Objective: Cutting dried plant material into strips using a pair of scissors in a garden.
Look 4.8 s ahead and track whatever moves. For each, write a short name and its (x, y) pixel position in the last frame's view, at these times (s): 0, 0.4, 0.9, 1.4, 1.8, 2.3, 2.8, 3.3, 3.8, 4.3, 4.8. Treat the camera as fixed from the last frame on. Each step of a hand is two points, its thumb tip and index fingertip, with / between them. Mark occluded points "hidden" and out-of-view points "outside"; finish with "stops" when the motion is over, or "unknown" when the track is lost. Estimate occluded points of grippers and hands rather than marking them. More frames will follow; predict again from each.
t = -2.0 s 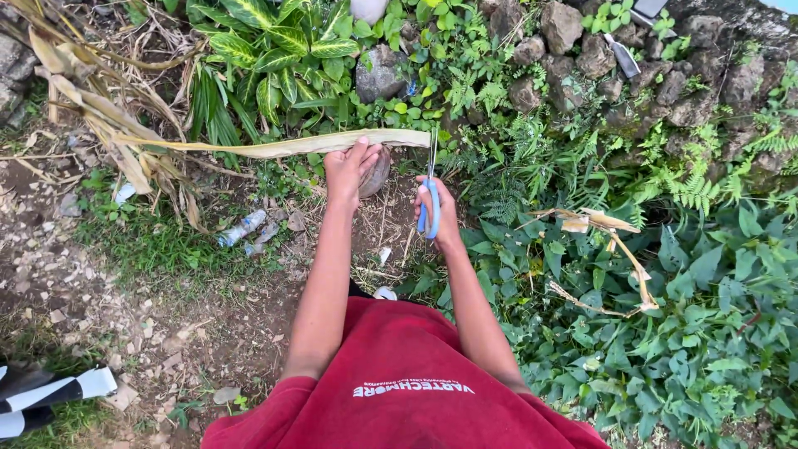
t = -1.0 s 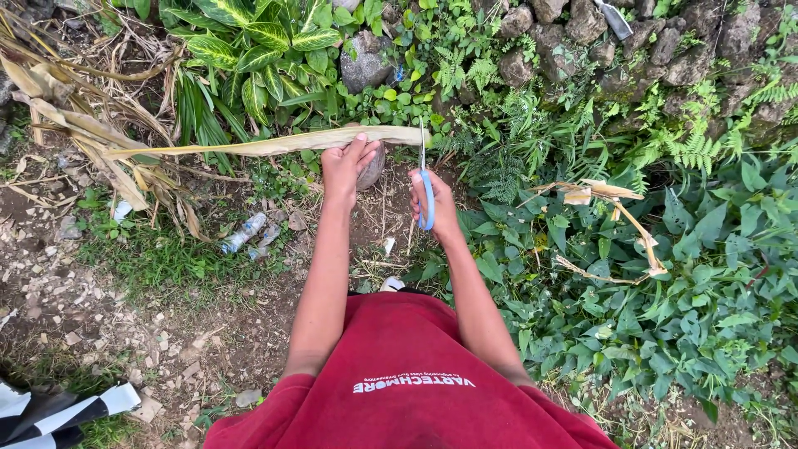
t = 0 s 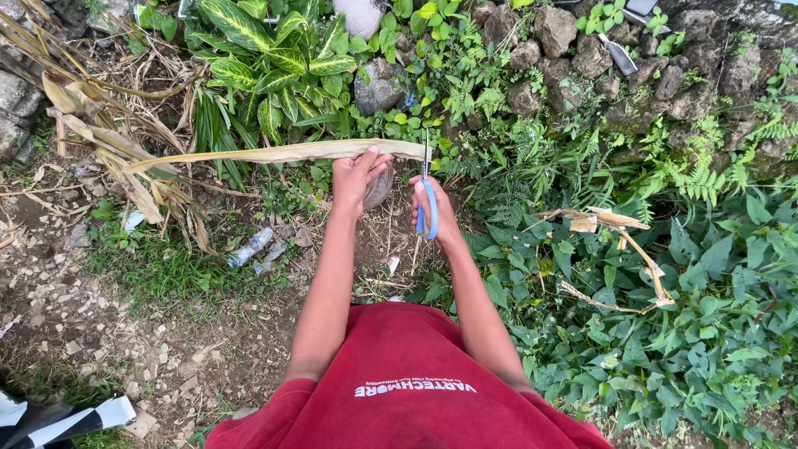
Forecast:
blue-handled scissors: (425, 183) (426, 186) (423, 186) (420, 184) (436, 164) (438, 159) (431, 173) (413, 193) (411, 185) (407, 188) (399, 183)
long dried corn leaf: (284, 153) (285, 151) (284, 151) (279, 151) (277, 141) (279, 146) (280, 141) (278, 127) (274, 129) (271, 125) (265, 128)
left hand: (373, 147)/(379, 148) (371, 143)/(377, 142) (372, 145)/(380, 145) (376, 146)/(383, 147) (383, 158)/(385, 155) (349, 152)/(356, 155) (344, 148)/(344, 148) (338, 131)/(335, 131) stops
right hand: (415, 185)/(409, 183) (416, 189)/(411, 188) (414, 187)/(410, 189) (408, 185)/(406, 191) (414, 161)/(422, 158) (413, 159)/(427, 152) (420, 168)/(418, 171) (398, 193)/(400, 192) (395, 182)/(397, 186) (398, 182)/(395, 189) (387, 177)/(388, 190)

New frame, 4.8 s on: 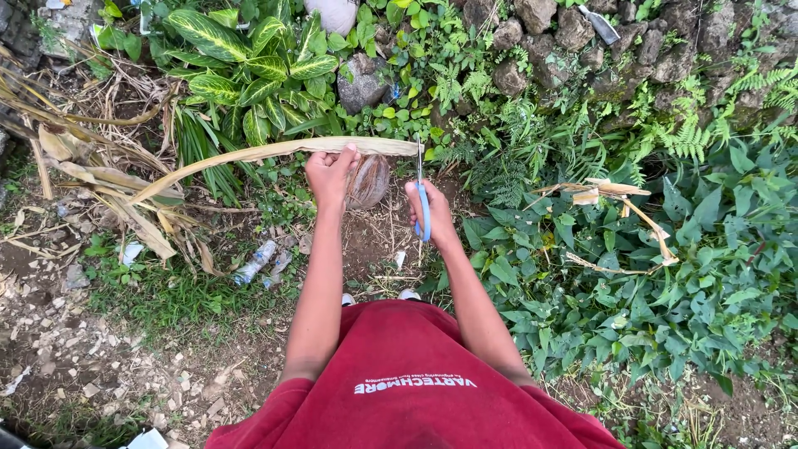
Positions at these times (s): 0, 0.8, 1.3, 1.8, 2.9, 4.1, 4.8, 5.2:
blue-handled scissors: (419, 187) (410, 197) (411, 195) (405, 193) (400, 201) (388, 206) (410, 186) (415, 196)
long dried corn leaf: (276, 150) (267, 152) (267, 151) (271, 149) (264, 157) (260, 167) (261, 174) (270, 178)
left hand: (348, 146)/(347, 147) (342, 146)/(340, 147) (345, 150)/(344, 150) (350, 149)/(351, 149) (349, 157)/(345, 146) (353, 166)/(351, 160) (357, 186)/(356, 177) (334, 182)/(338, 178)
right hand: (407, 183)/(407, 195) (398, 192)/(399, 198) (397, 190)/(396, 204) (395, 187)/(391, 194) (389, 197)/(390, 212) (375, 202)/(376, 214) (392, 185)/(397, 178) (400, 192)/(402, 188)

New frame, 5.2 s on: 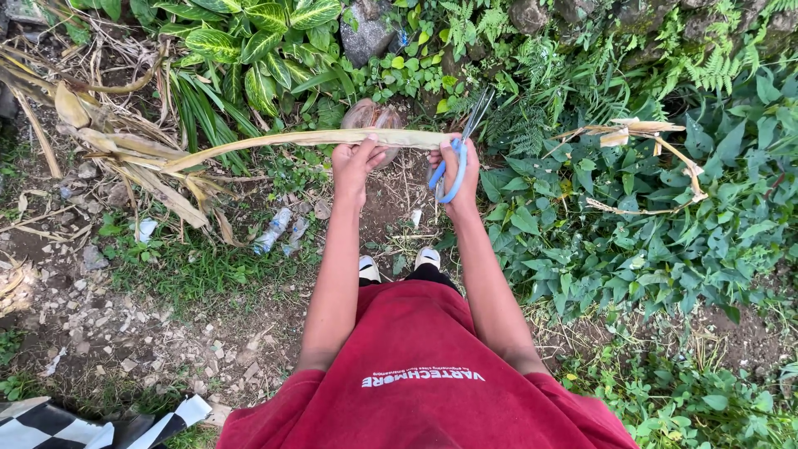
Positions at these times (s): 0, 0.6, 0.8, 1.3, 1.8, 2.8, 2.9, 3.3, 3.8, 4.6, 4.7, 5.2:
blue-handled scissors: (460, 146) (447, 168) (451, 163) (450, 160) (447, 150) (435, 137) (435, 142) (431, 144) (434, 151) (434, 139) (435, 131) (435, 131)
long dried corn leaf: (307, 137) (311, 137) (311, 141) (316, 149) (314, 152) (301, 145) (300, 144) (299, 141) (299, 144) stops
left hand: (373, 136)/(375, 133) (373, 130)/(370, 128) (372, 131)/(370, 126) (370, 129)/(367, 128) (368, 129)/(366, 129) (356, 120)/(355, 119) (356, 119)/(355, 118) (360, 120)/(359, 119) (359, 124)/(357, 122) (367, 132)/(365, 134) (369, 137)/(364, 140) (337, 146)/(328, 138)
right hand: (444, 142)/(445, 139) (431, 166)/(431, 170) (436, 163)/(439, 178) (438, 156)/(440, 168) (435, 147)/(436, 164) (424, 138)/(422, 147) (422, 143)/(422, 150) (418, 148)/(417, 152) (423, 154)/(422, 164) (422, 139)/(420, 141) (419, 132)/(420, 129) (415, 139)/(422, 125)

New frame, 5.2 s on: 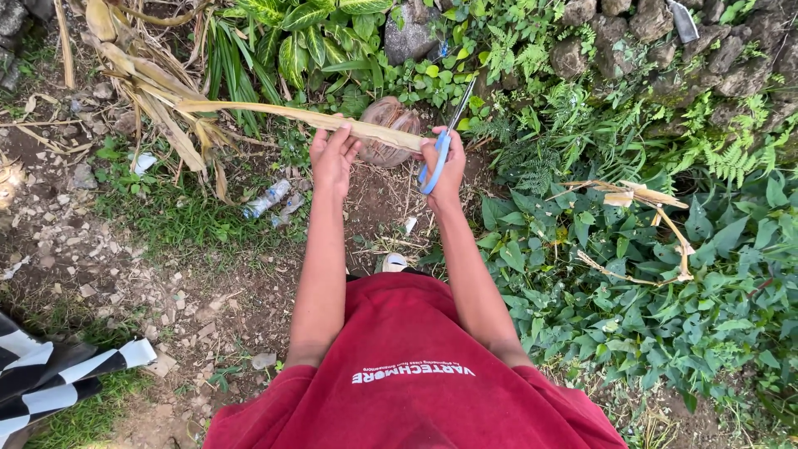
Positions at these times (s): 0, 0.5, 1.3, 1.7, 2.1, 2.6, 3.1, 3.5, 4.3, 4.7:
blue-handled scissors: (445, 137) (428, 164) (417, 162) (416, 160) (414, 156) (416, 150) (407, 151) (408, 152) (396, 157) (386, 158)
long dried corn leaf: (307, 117) (304, 113) (295, 116) (294, 115) (294, 112) (291, 108) (290, 110) (288, 110) (284, 116) (276, 117)
left hand: (346, 125)/(340, 115) (338, 108)/(333, 108) (336, 113)/(332, 113) (338, 112)/(333, 112) (339, 109)/(334, 110) (339, 107)/(333, 107) (342, 110)/(338, 111) (339, 109)/(334, 111) stops
right hand: (424, 139)/(434, 128) (415, 161)/(412, 168) (407, 158)/(402, 169) (402, 156)/(405, 171) (405, 151)/(399, 163) (403, 148)/(402, 160) (395, 147)/(396, 161) (398, 147)/(400, 166) (383, 156)/(386, 169) (374, 155)/(377, 170)

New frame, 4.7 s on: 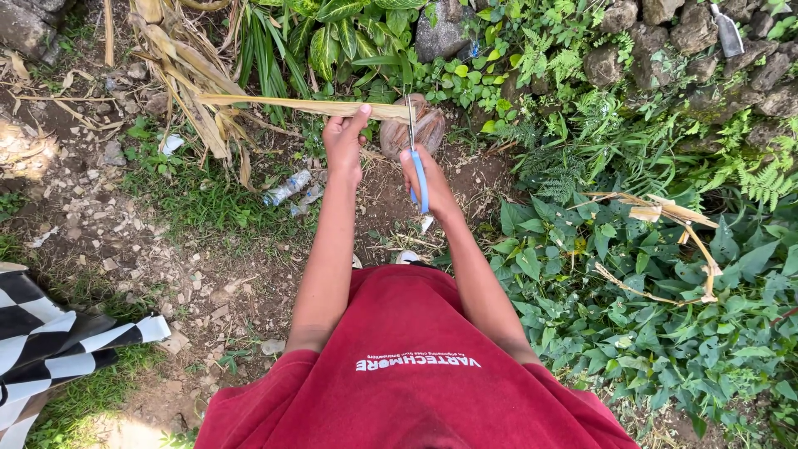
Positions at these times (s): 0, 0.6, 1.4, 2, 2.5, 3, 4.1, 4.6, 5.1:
blue-handled scissors: (413, 153) (408, 157) (394, 152) (403, 117) (416, 121) (423, 119) (407, 97) (403, 86) (401, 90)
long dried corn leaf: (307, 106) (302, 105) (296, 100) (289, 96) (302, 101) (305, 105) (308, 69) (303, 68) (301, 75)
left hand: (367, 107)/(362, 114) (365, 107)/(360, 113) (366, 108)/(363, 111) (366, 120)/(367, 122) (306, 110)/(307, 102) (301, 101)/(297, 95) (284, 74)/(280, 72) stops
right hand: (402, 150)/(403, 165) (396, 154)/(399, 168) (379, 149)/(386, 166) (383, 117)/(389, 117) (391, 123)/(404, 115) (399, 119)/(412, 113) (396, 92)/(395, 108) (390, 83)/(394, 102) (390, 86)/(390, 103)

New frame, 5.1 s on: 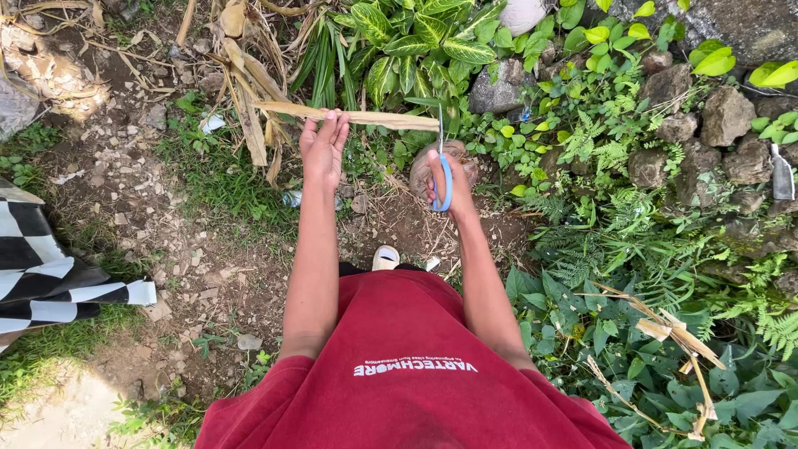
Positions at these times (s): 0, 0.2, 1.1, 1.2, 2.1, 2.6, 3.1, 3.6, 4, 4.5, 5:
blue-handled scissors: (441, 158) (440, 163) (426, 157) (427, 153) (407, 152) (401, 148) (398, 145) (393, 144) (396, 142) (402, 119) (413, 126)
long dried corn leaf: (349, 117) (348, 115) (347, 115) (345, 114) (331, 104) (329, 100) (323, 102) (320, 105) (319, 109) (318, 122) (325, 119)
left hand: (331, 114)/(329, 111) (327, 113)/(325, 111) (338, 113)/(337, 109) (340, 113)/(339, 108) (327, 101)/(331, 102) (326, 98)/(328, 99) (330, 101)/(331, 102) (329, 104)/(330, 103) (332, 106)/(333, 107) (342, 123)/(341, 122) (301, 118)/(300, 118)
right hand: (432, 153)/(427, 166) (431, 155)/(424, 168) (414, 150)/(411, 162) (414, 150)/(416, 164) (394, 148)/(398, 165) (386, 144)/(390, 157) (386, 139)/(386, 154) (378, 137)/(384, 155) (382, 136)/(386, 155) (380, 122)/(392, 114) (388, 130)/(402, 120)

